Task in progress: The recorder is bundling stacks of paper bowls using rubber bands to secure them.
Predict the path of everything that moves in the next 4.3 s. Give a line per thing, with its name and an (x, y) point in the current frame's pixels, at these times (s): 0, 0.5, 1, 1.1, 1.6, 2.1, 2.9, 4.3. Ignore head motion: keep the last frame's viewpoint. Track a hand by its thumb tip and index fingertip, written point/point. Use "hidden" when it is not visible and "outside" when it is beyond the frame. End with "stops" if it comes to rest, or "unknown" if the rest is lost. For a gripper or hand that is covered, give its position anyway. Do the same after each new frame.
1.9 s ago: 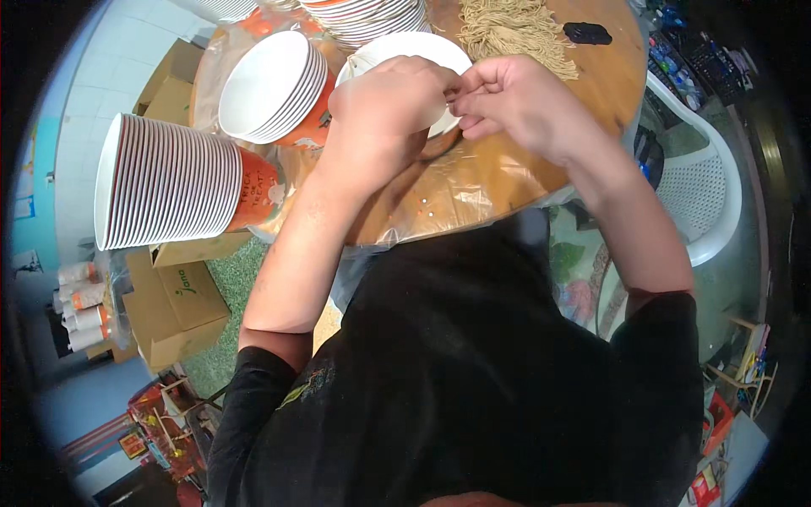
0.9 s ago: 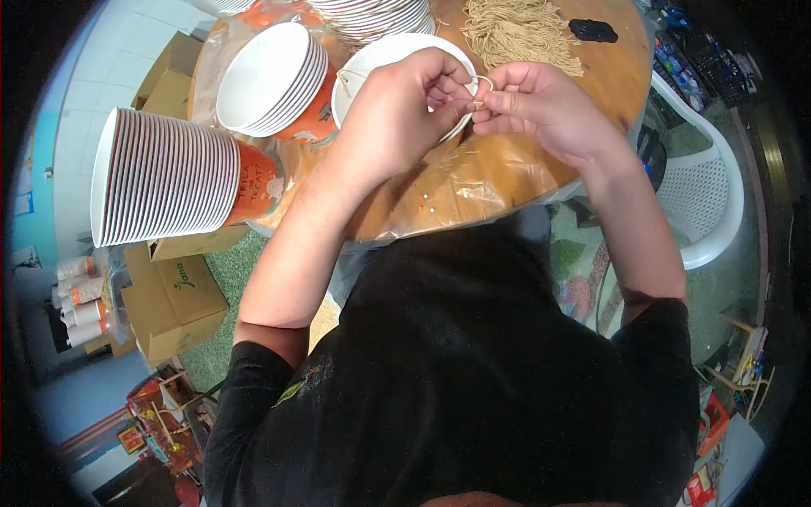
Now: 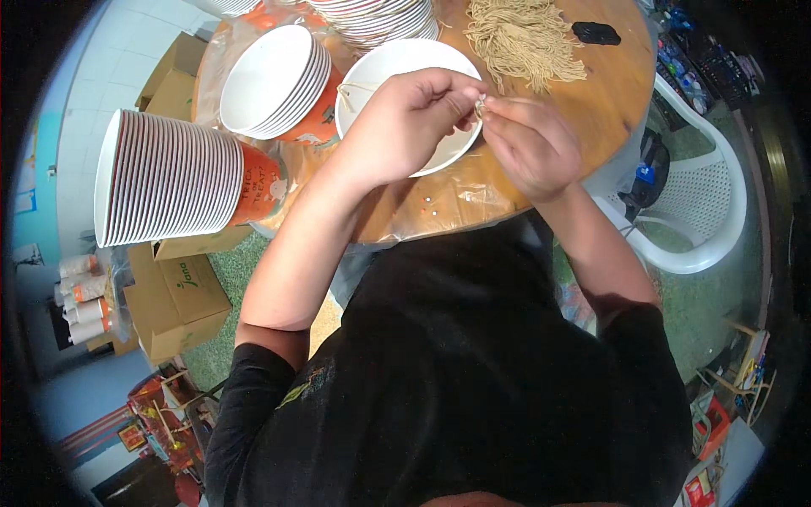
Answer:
orange paper bucket with white inside: (405, 86) (405, 86) (400, 89) (400, 90) (435, 94) outside outside hidden
orange paper bucket with white inside: (269, 79) (269, 79) (269, 79) (269, 79) (269, 79) (269, 79) (272, 75) (276, 94)
tan string: (479, 106) (474, 123) (467, 133) (465, 134) (379, 93) hidden hidden hidden
left hand: (475, 103)/(485, 95) (473, 114)/(471, 121) (447, 101)/(436, 92) (447, 110)/(437, 103) (446, 139)/(409, 127) outside (304, 96)/(284, 81) (274, 211)/(263, 211)
right hand: (483, 120)/(488, 112) (482, 125)/(493, 125) (490, 140)/(498, 144) (486, 148)/(495, 149) (510, 124)/(546, 72) unknown

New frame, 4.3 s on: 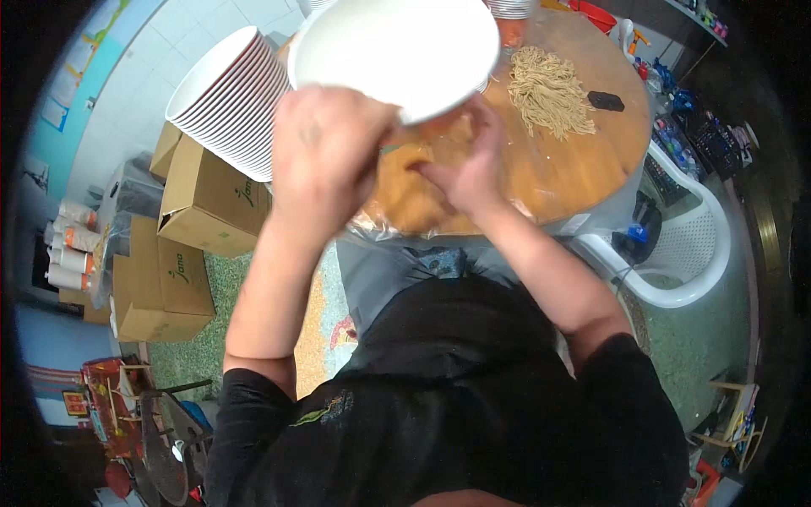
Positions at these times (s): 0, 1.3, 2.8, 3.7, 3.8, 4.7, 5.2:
orange paper bucket with white inside: (398, 63) (443, 123) (446, 127) (445, 123) (447, 123) (448, 125) (454, 127)
tan string: hidden (534, 119) (475, 218) (504, 159) (505, 159) (507, 154) (507, 149)
left hand: (380, 129)/(389, 111) (442, 174)/(455, 148) (469, 217)/(464, 212) (451, 167)/(467, 144) (453, 167)/(466, 148) (461, 151)/(464, 151) (457, 134)/(449, 132)
right hand: (407, 165)/(475, 95) (544, 118)/(539, 112) (469, 235)/(473, 198) (475, 174)/(479, 173) (476, 174)/(480, 174) (468, 169)/(470, 169) (467, 167)/(470, 169)

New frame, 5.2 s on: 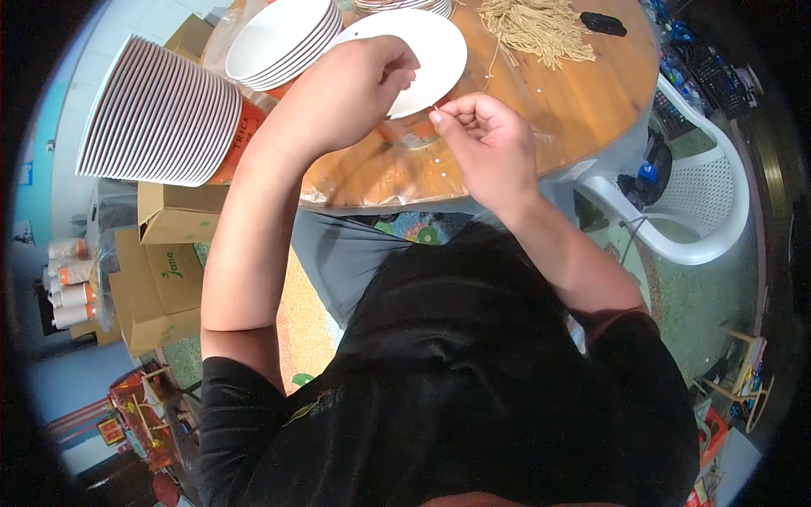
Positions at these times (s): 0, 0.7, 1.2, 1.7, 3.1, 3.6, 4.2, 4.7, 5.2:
orange paper bucket with white inside: (408, 66) (402, 53) (397, 52) (412, 62) stops
tan string: (485, 86) hidden hidden (443, 77) (441, 85) (447, 90) (450, 93) (445, 90) (443, 72)
left hand: (412, 76)/(403, 74) (434, 88)/(433, 83) (422, 82)/(420, 73) (438, 87)/(432, 68) (441, 84)/(431, 81) (445, 89)/(435, 80) (443, 103)/(435, 99) (436, 115)/(433, 106) (453, 83)/(432, 64)
right hand: (433, 115)/(438, 117) (436, 118)/(434, 117) (478, 113)/(479, 108) (450, 64)/(456, 49) (449, 101)/(450, 87) (457, 94)/(454, 102) (461, 87)/(455, 101) (464, 62)/(468, 59) (458, 69)/(450, 60)

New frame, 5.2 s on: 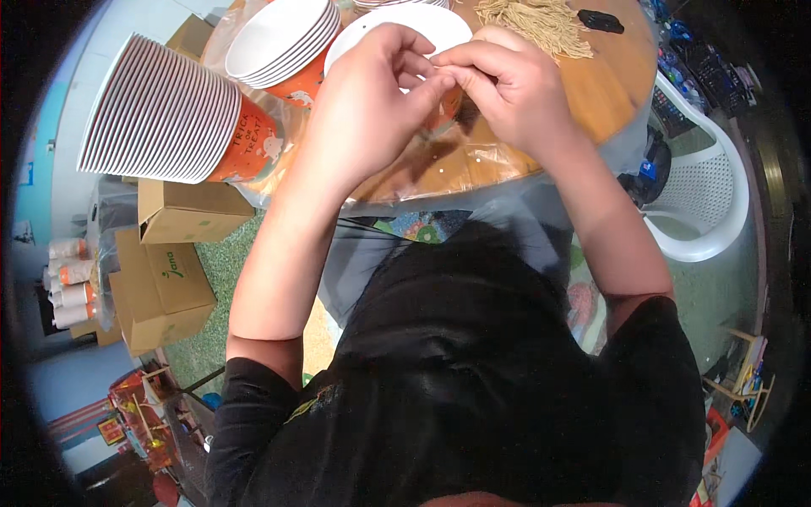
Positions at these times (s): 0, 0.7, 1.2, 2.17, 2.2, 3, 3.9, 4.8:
tan string: (437, 68) (449, 81) (446, 82) (437, 65) stops
left hand: (447, 79)/(427, 61) (437, 77)/(440, 57) (441, 75)/(451, 67) (437, 68)/(440, 66) (438, 68)/(441, 67) (434, 70)/(432, 69) (431, 76)/(428, 67) (429, 58)/(432, 55)
right hand: (452, 65)/(444, 56) (453, 103)/(447, 101) (443, 95)/(442, 96) (444, 71)/(444, 74) (443, 71)/(444, 73) (445, 73)/(440, 73) (446, 65)/(437, 73) (448, 73)/(451, 70)

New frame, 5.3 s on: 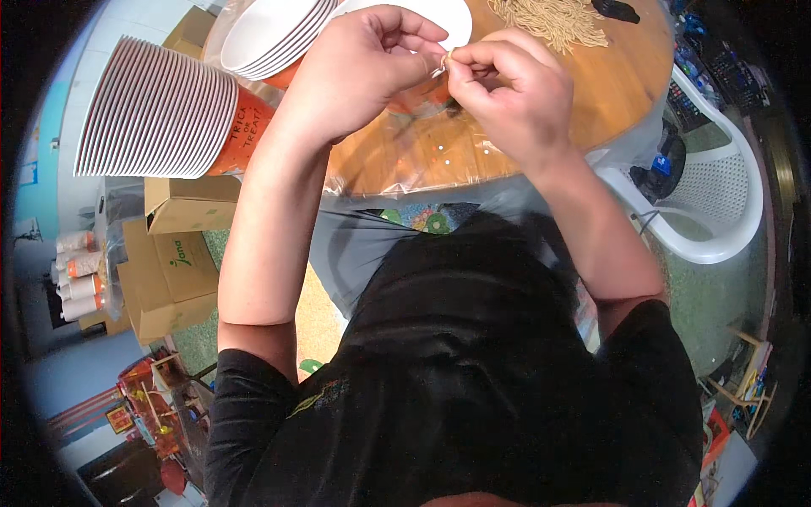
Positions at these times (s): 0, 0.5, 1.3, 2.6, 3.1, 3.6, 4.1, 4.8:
orange paper bucket with white inside: (405, 41) (405, 41) (406, 40) (405, 51) (419, 55) (408, 52) (397, 56) (397, 56)
tan string: (446, 58) (446, 55) (483, 79) (546, 53) (562, 35) (549, 42) (521, 77) (476, 99)
left hand: (432, 61)/(437, 45) (434, 55)/(436, 38) (442, 58)/(443, 42) (354, 97)/(347, 90) (378, 123)/(400, 106) (414, 118)/(422, 97) (476, 158)/(471, 116) (436, 185)/(441, 161)
right hand: (457, 64)/(460, 56) (452, 65)/(455, 55) (505, 95)/(511, 89) (604, 53)/(602, 44) (616, 46)/(594, 42) (589, 53)/(564, 52) (557, 86)/(527, 90) (452, 172)/(450, 148)

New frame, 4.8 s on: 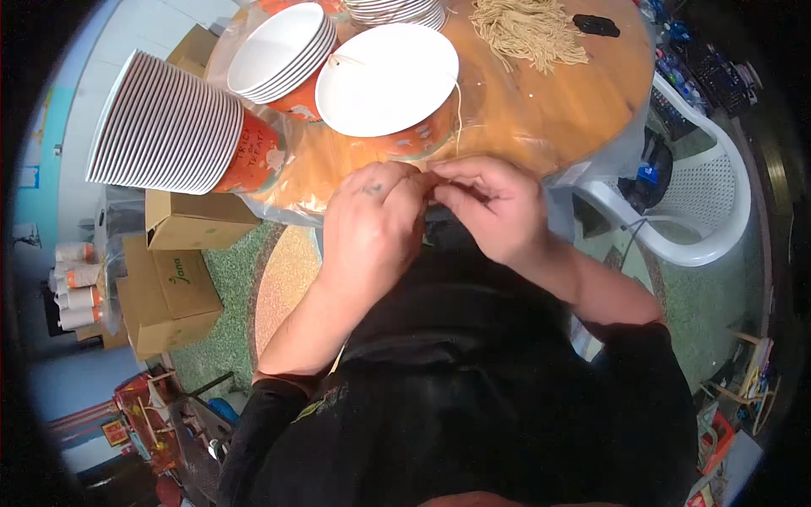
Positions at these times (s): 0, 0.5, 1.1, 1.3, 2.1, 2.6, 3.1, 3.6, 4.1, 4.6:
tan string: (459, 124) (451, 124) (452, 114) (449, 112) (471, 93) (462, 95) (436, 78) (446, 81) (446, 82) (460, 90)
left hand: (425, 204)/(428, 181) (425, 180)/(427, 167) (431, 100)/(434, 95) (434, 102)/(439, 98) (430, 103)/(437, 96) (438, 88)/(426, 92) (429, 74)/(419, 68) (439, 76)/(431, 77) (441, 96)/(439, 73) (451, 94)/(449, 85)
right hand: (439, 191)/(436, 169) (453, 178)/(450, 179) (455, 119)/(456, 117) (456, 116)/(455, 116) (450, 111)/(448, 112) (473, 91)/(479, 84) (463, 68)/(464, 70) (459, 77)/(466, 69) (456, 78)/(474, 80) (469, 89)/(480, 80)

